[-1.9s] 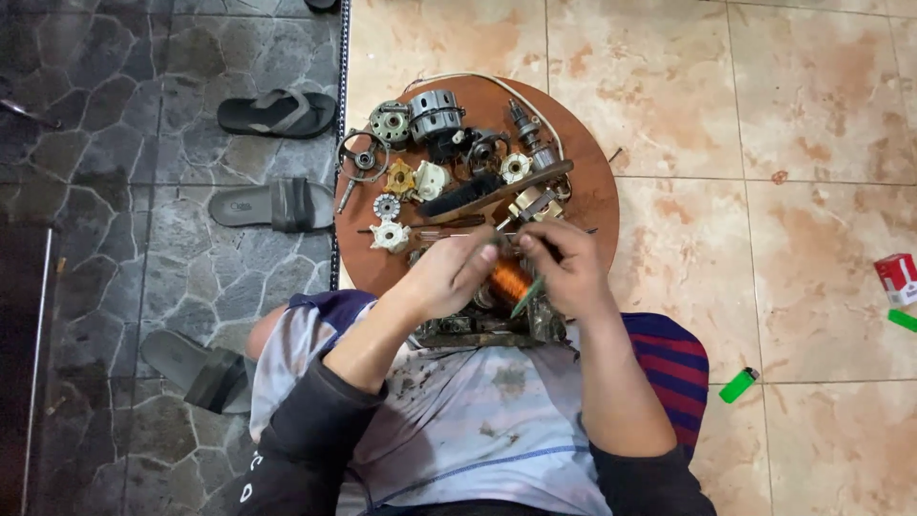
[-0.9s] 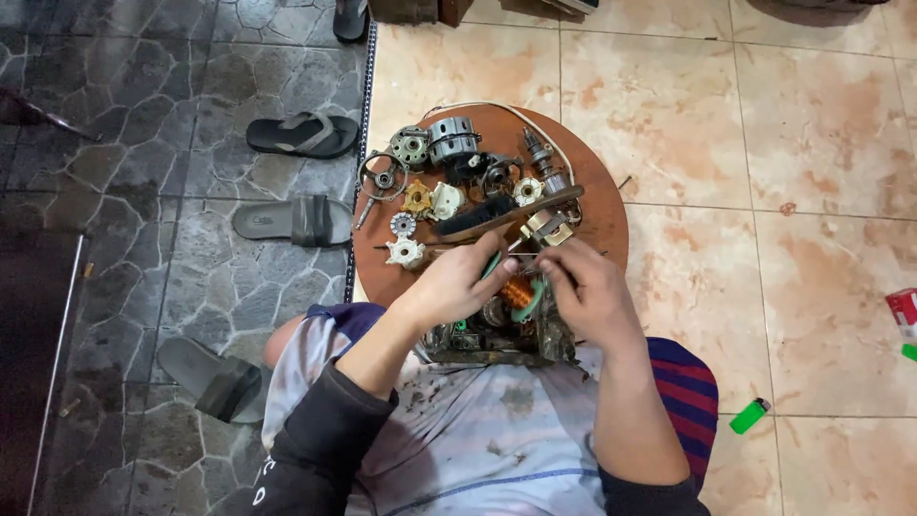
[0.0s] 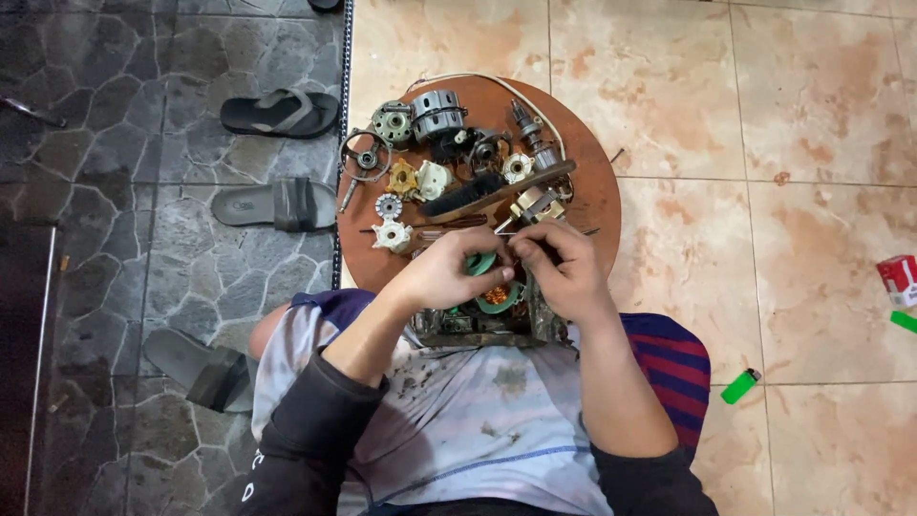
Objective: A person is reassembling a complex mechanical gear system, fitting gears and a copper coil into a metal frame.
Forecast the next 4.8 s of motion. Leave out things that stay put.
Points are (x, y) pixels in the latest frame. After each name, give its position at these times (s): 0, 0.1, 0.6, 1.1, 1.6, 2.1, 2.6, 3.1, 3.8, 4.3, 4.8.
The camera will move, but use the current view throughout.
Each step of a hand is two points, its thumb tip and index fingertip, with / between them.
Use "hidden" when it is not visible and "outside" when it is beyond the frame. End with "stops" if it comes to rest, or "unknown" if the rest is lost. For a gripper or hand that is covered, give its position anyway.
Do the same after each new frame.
green spool of copper wire: (490, 284) (489, 283) (487, 262) (483, 255) (490, 258) (486, 256) (487, 267) (488, 261) (494, 283) (499, 274) (493, 262)
left hand: (506, 273)/(505, 269) (502, 268)/(506, 265) (495, 242)/(498, 240) (488, 231)/(492, 231) (503, 243)/(506, 241) (496, 238)/(495, 238) (500, 250)/(506, 245) (490, 238)/(497, 233) (505, 255)/(511, 254) (518, 274)/(508, 256) (507, 251)/(507, 248)
right hand: (520, 239)/(511, 241) (527, 237)/(516, 238) (514, 253)/(512, 252) (535, 246)/(534, 246) (522, 252)/(522, 254) (540, 246)/(538, 244) (533, 242)/(537, 241) (507, 264)/(501, 263) (574, 241)/(573, 230) (541, 245)/(534, 245) (527, 255)/(519, 259)

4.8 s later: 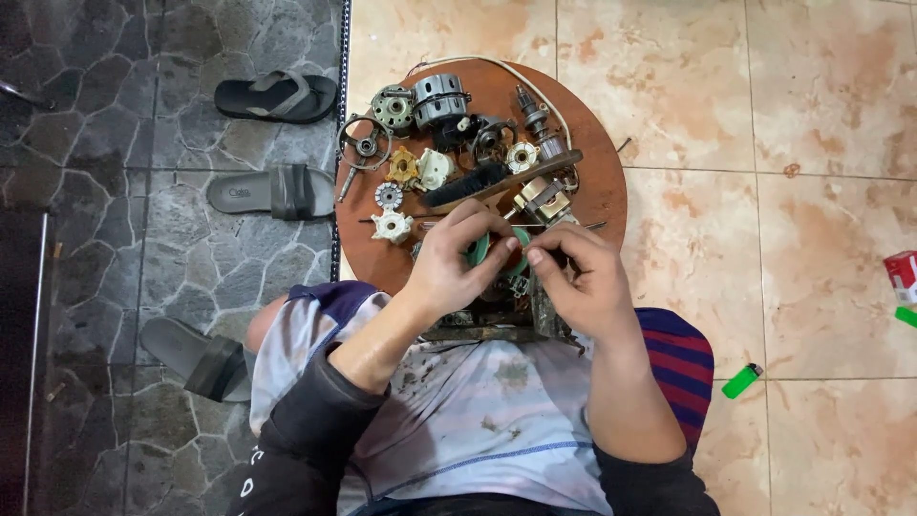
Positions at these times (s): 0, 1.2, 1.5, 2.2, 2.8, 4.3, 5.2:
green spool of copper wire: (497, 251) (505, 274) (508, 278) (508, 267) (495, 230) (505, 272) (509, 282)
left hand: (512, 239)/(512, 236) (518, 252)/(515, 253) (517, 256)/(514, 256) (505, 240)/(510, 249) (484, 210)/(484, 214) (504, 257)/(488, 252) (509, 255)/(507, 257)
right hand: (533, 244)/(524, 248) (532, 242)/(529, 247) (531, 239)/(526, 245) (539, 253)/(540, 254) (523, 262)/(520, 258) (537, 235)/(527, 238) (526, 246)/(520, 247)

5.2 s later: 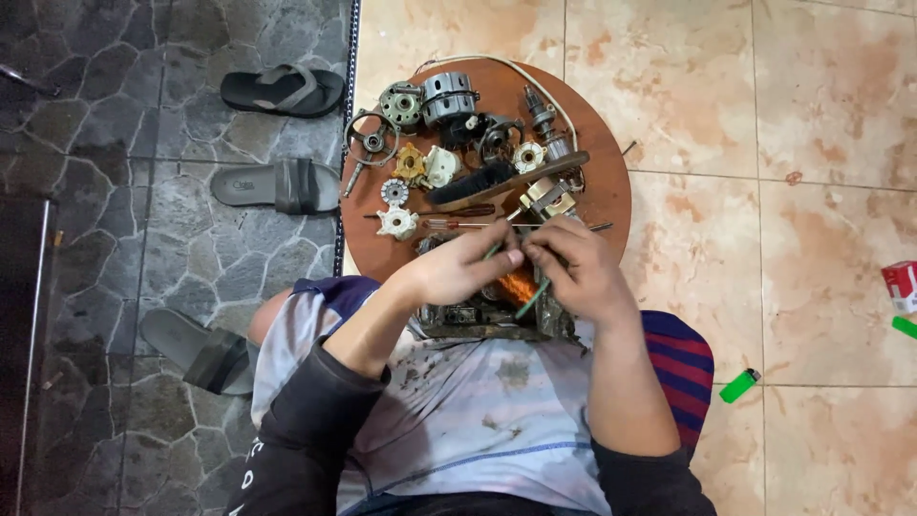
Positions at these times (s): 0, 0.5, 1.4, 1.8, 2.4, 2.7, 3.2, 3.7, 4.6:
green spool of copper wire: (513, 281) (477, 210) (429, 180) (463, 213) (464, 213) (477, 215) (490, 221) (513, 272) (506, 285)
left hand: (514, 254)/(511, 256) (460, 180)/(478, 201) (396, 163)/(421, 155) (456, 195)/(439, 210) (471, 197)/(442, 215) (485, 203)/(459, 219) (503, 206)/(481, 205) (527, 258)/(526, 247) (519, 268)/(518, 271)
right hand: (531, 245)/(524, 247) (528, 237)/(522, 233) (551, 290)/(542, 292) (521, 279)/(544, 203) (485, 265)/(498, 215) (481, 260)/(486, 213) (508, 263)/(508, 260) (545, 238)/(538, 242) (551, 250)/(542, 251)

